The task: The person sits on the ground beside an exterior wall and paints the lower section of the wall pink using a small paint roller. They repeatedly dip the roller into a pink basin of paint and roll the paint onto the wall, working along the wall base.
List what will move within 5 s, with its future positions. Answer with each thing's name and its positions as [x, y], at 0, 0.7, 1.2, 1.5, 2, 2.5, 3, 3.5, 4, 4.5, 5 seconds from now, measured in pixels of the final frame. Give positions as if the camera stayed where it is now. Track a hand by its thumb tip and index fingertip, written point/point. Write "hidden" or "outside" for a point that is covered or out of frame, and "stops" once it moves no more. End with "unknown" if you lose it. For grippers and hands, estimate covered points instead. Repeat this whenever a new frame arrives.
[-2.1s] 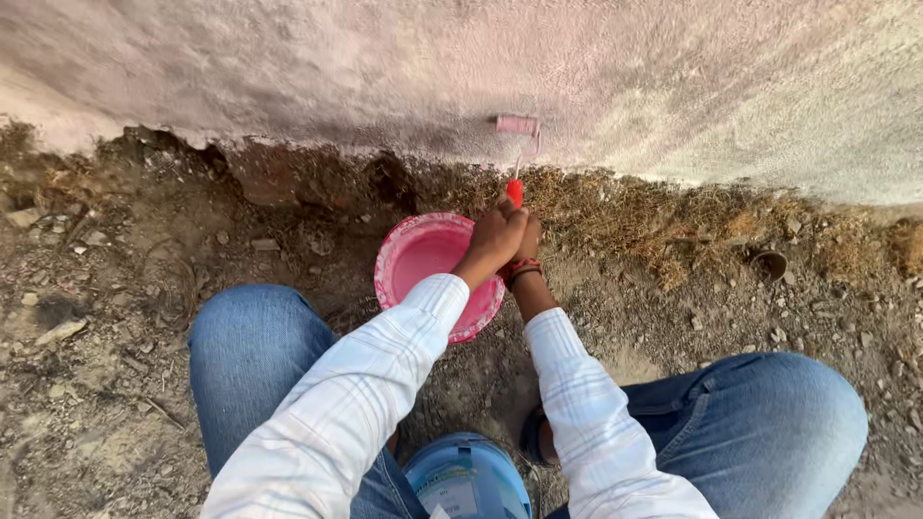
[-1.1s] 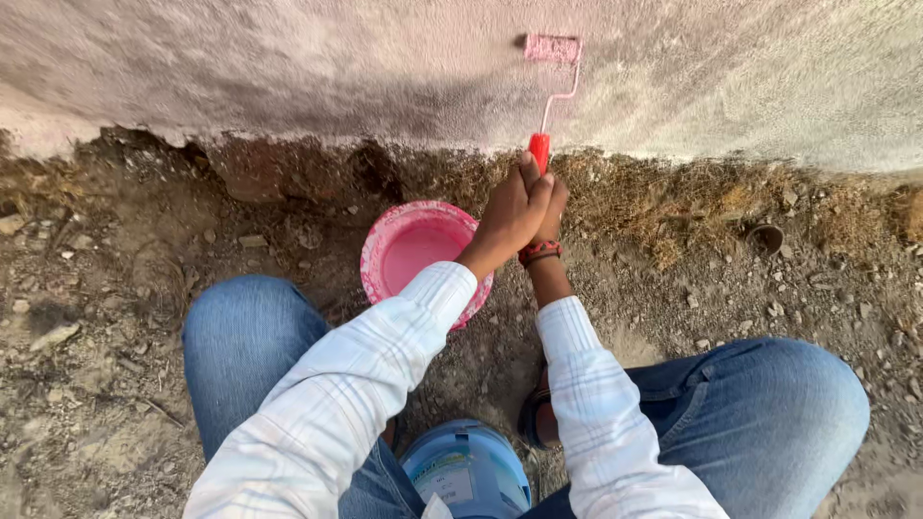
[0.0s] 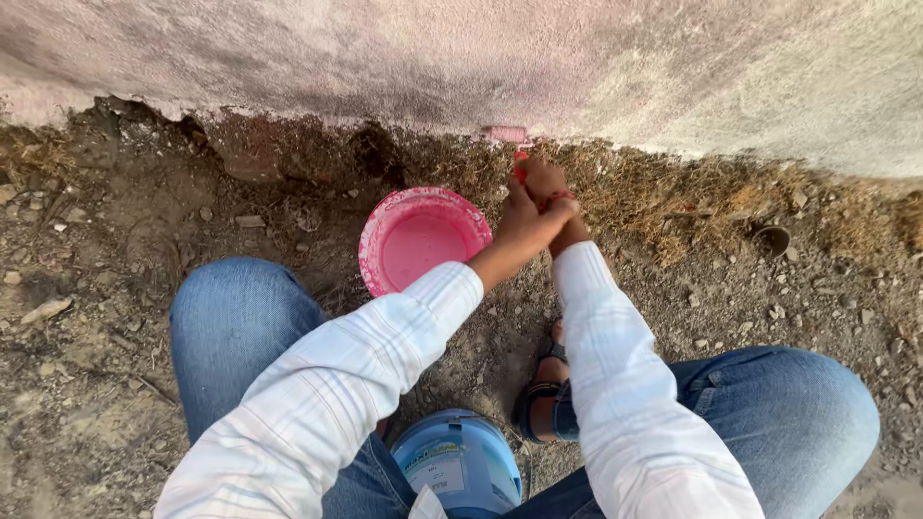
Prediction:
small paint roller with red handle: [522, 154] [532, 143] [559, 126] [560, 128] [561, 151] [612, 108] [641, 96] [604, 135] [613, 139] [592, 147] [580, 162]
left hand: [580, 200]/[521, 172] [594, 225]/[525, 170] [619, 236]/[541, 162] [619, 240]/[542, 170] [608, 233]/[546, 166] [662, 260]/[605, 155] [699, 266]/[633, 141] [633, 256]/[605, 161] [610, 256]/[592, 173] [599, 256]/[580, 186] [595, 261]/[575, 190]
right hand: [517, 158]/[513, 166] [529, 162]/[523, 175] [551, 156]/[543, 167] [550, 156]/[545, 165] [552, 162]/[546, 169] [615, 130]/[593, 147] [645, 123]/[619, 149] [598, 159]/[583, 179] [606, 158]/[580, 168] [586, 168]/[568, 182] [581, 170]/[565, 181]

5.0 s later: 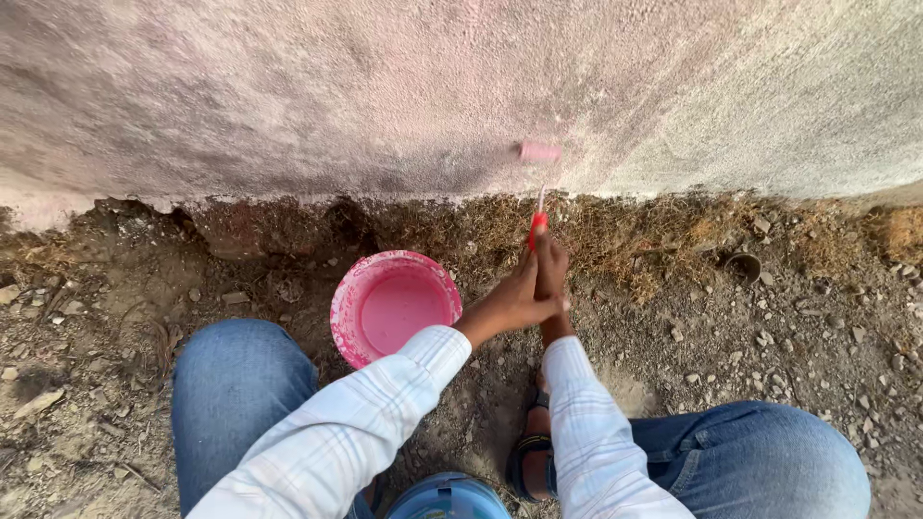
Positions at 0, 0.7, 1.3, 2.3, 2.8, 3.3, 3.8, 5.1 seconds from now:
small paint roller with red handle: [541, 213] [526, 216] [515, 210] [419, 304] [435, 303] [464, 310] [467, 294] [768, 44]
left hand: [565, 305]/[540, 239] [577, 277]/[536, 232] [569, 276]/[510, 228] [407, 206]/[402, 214] [443, 193]/[423, 195] [442, 203]/[428, 191] [430, 216]/[417, 201] [803, 124]/[751, 165]
right hand: [543, 220]/[531, 232] [524, 220]/[531, 239] [519, 221]/[520, 239] [415, 302]/[432, 291] [435, 305]/[443, 302] [473, 318]/[483, 306] [481, 298]/[478, 286] [738, 108]/[721, 120]

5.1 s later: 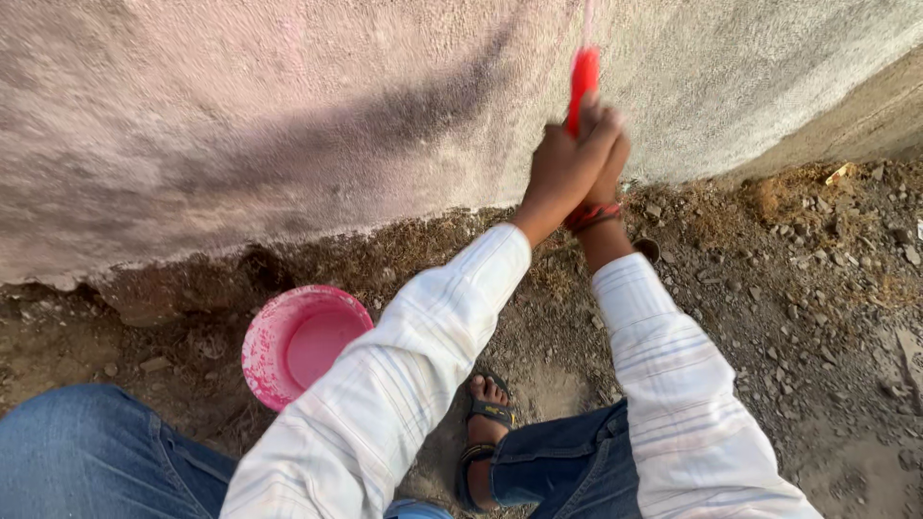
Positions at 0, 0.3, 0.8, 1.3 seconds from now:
small paint roller with red handle: [587, 58] [574, 70] outside outside
left hand: [618, 117]/[598, 158] [596, 130]/[585, 154] [659, 80]/[598, 51] [707, 19]/outside
right hand: [586, 112]/[577, 125] [558, 124]/[555, 140] [578, 50]/[576, 75] outside

